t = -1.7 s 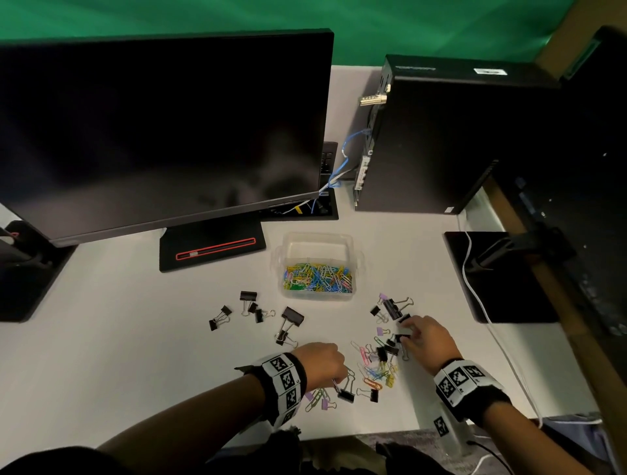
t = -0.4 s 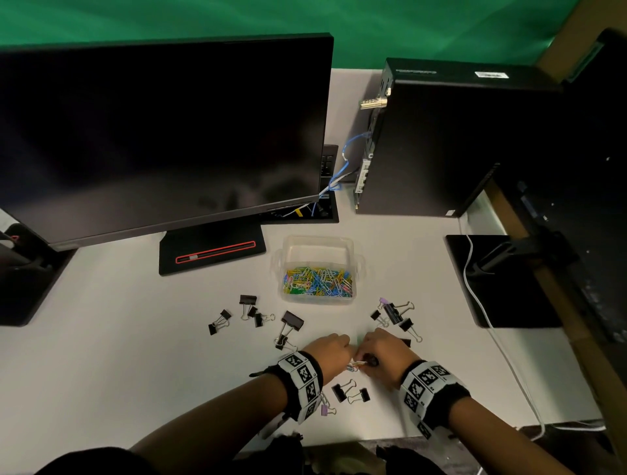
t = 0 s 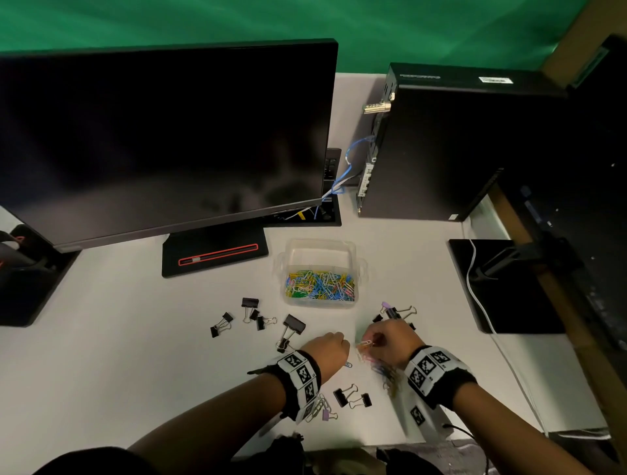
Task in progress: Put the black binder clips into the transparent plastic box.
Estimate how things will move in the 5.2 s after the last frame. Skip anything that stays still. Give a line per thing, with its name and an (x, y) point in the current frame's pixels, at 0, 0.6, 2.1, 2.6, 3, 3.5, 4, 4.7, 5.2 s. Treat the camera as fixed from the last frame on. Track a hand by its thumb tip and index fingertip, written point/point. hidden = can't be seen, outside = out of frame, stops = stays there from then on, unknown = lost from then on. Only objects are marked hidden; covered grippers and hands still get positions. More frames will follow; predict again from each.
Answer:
pink paper clip: (364, 343) (353, 292) hidden hidden hidden hidden hidden hidden hidden
left hand: (325, 352)/(335, 346) (325, 353)/(326, 349) (293, 300)/(312, 289) (336, 356)/(345, 344) (353, 362)/(365, 344) (361, 358)/(360, 347) (340, 349)/(340, 343) (309, 287)/(309, 286) (306, 280)/(317, 279)
right hand: (363, 350)/(363, 347) (351, 298)/(350, 293) (363, 302)/(347, 292) (384, 378)/(394, 368) (383, 380)/(384, 362) (376, 369)/(369, 366) (388, 355)/(383, 349) (352, 283)/(333, 279) (383, 337)/(374, 334)

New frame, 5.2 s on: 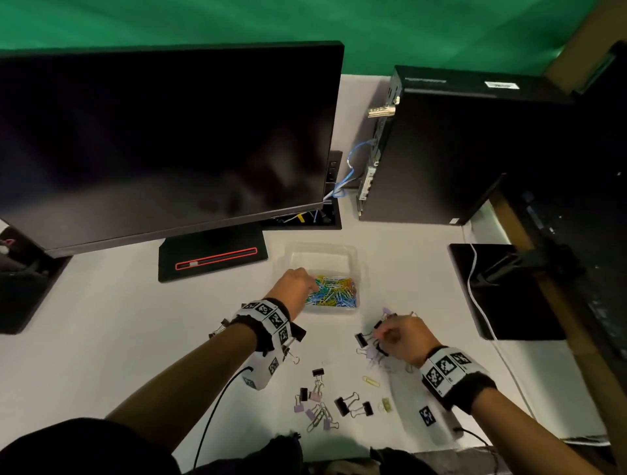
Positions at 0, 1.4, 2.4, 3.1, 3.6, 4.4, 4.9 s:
left hand: (307, 286)/(317, 284) (367, 381)/(370, 373) (317, 288)/(319, 284) (369, 331)/(376, 330) (373, 335)/(377, 323) (349, 328)/(352, 323) (348, 330)/(360, 325)
right hand: (385, 344)/(376, 342) (381, 366)/(374, 359) (355, 294)/(349, 286) (392, 336)/(390, 328) (406, 335)/(398, 320) (378, 330)/(382, 326) (401, 327)/(400, 328)

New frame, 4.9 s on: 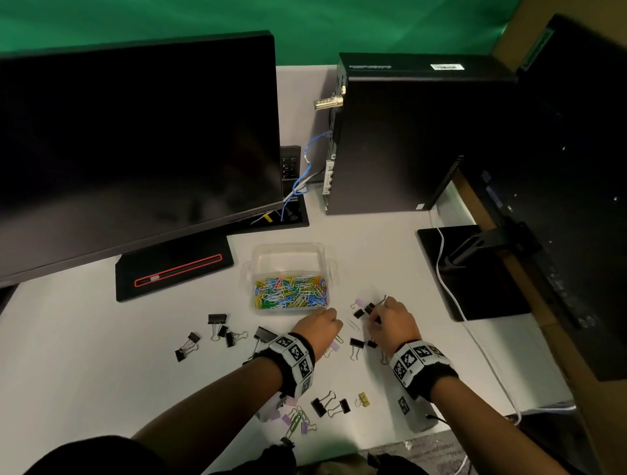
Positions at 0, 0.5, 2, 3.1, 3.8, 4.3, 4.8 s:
green paper clip: hidden hidden (271, 442) (271, 442) (271, 442) (271, 442) (286, 429)
left hand: (320, 329)/(333, 322) (321, 336)/(325, 333) (288, 407)/(300, 386) (295, 432)/(295, 409) (293, 422)/(310, 389) (305, 413)/(317, 386) (305, 397)/(316, 390)
right hand: (374, 319)/(373, 320) (353, 324)/(353, 324) (330, 426)/(314, 393) (310, 405)/(308, 402) (317, 306)/(315, 306) (344, 322)/(336, 311) (386, 354)/(379, 332)

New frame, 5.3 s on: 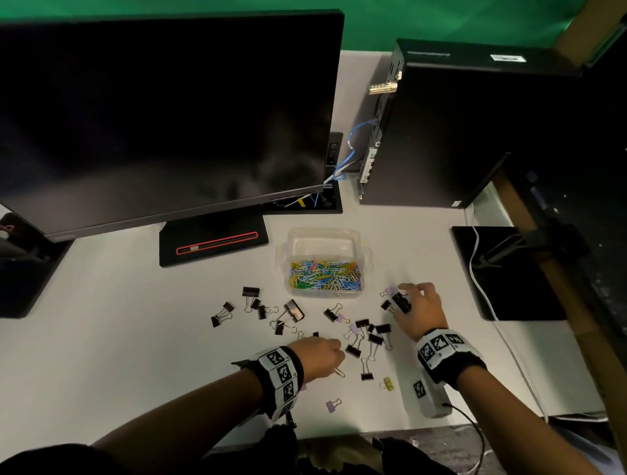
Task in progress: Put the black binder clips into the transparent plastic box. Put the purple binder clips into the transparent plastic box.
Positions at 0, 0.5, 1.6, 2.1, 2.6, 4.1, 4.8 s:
large black binder clip: (402, 303) (368, 328) (348, 321) (348, 321) (348, 321) hidden hidden
bunch of black binder clips: hidden hidden hidden hidden hidden (292, 327) (281, 315)
left hand: (327, 360)/(329, 357) (322, 335)/(324, 332) (322, 371)/(345, 342) (313, 366)/(331, 328) (303, 316)/(292, 300) (298, 357)/(291, 314) (282, 321)/(283, 311)
right hand: (400, 312)/(400, 289) (359, 336)/(356, 318) (373, 346)/(361, 329) (385, 388)/(377, 367) (370, 342)/(364, 323) (302, 352)/(298, 311) (315, 337)/(307, 319)

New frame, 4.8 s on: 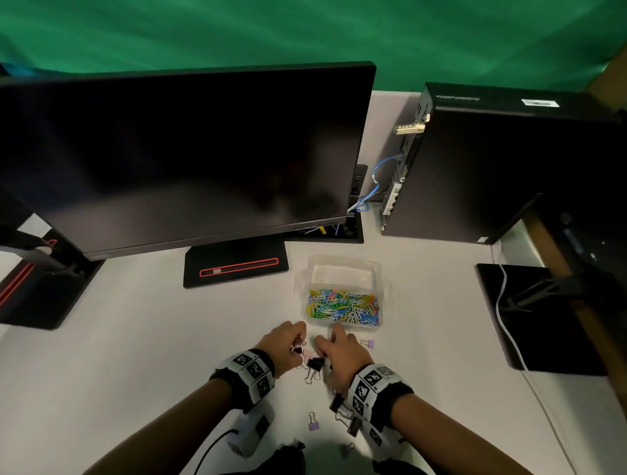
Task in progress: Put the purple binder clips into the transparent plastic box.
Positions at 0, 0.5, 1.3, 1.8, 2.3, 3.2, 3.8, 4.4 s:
bunch of black binder clips: (297, 347) (330, 258) (336, 278) stops
bunch of black binder clips: (327, 358) (342, 331) (367, 286) (350, 271) (344, 270) (353, 273) stops
bunch of black and purple binder clips: hidden hidden hidden hidden hidden (325, 376) (338, 394) (337, 374)
bunch of black binder clips: hidden hidden hidden hidden hidden (363, 404) (374, 406) (352, 382)
left hand: (297, 353)/(300, 343) (334, 266)/(336, 258) (316, 279)/(336, 269) (314, 285)/(330, 277) (322, 348)/(325, 323) (328, 430)/(336, 364) (340, 455)/(337, 369) (331, 384)/(336, 360)
right hand: (331, 372)/(323, 352) (341, 377)/(326, 345) (359, 306)/(357, 280) (352, 282)/(339, 273) (356, 278)/(340, 266) (370, 380)/(349, 357) (367, 456)/(367, 366) (342, 401)/(343, 372)

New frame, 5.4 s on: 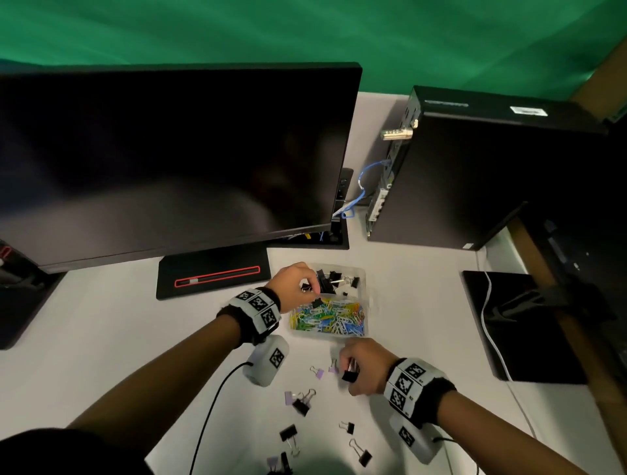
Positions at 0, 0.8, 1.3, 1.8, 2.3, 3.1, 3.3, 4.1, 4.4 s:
bunch of black binder clips: (351, 371) (339, 272) (336, 280) stops
small black binder clip: (349, 428) (349, 428) (349, 428) (349, 428) (349, 428) (345, 408) (347, 396) (353, 343) (356, 281)
black binder clip: (363, 456) (363, 456) (363, 456) (363, 456) (364, 457) (345, 419) (347, 420) (359, 422) (359, 422)
bunch of black and purple binder clips: (299, 404) (299, 404) (299, 404) (300, 406) (290, 422) (311, 406) (313, 406) (309, 352) (308, 332)
left hand: (315, 291)/(318, 291) (295, 276)/(317, 275) (304, 380)/(309, 352) (298, 446)/(322, 381) outside/(305, 385) (302, 413)/(317, 388) (299, 399)/(313, 388) (298, 394)/(303, 393) (311, 333)/(315, 335)
right hand: (351, 384)/(344, 376) (342, 277)/(339, 268) (347, 333)/(336, 334) (351, 381)/(321, 363) (367, 470)/(342, 386) (335, 429)/(337, 400) (342, 402)/(338, 395) (347, 359)/(347, 358) (347, 292)/(349, 291)

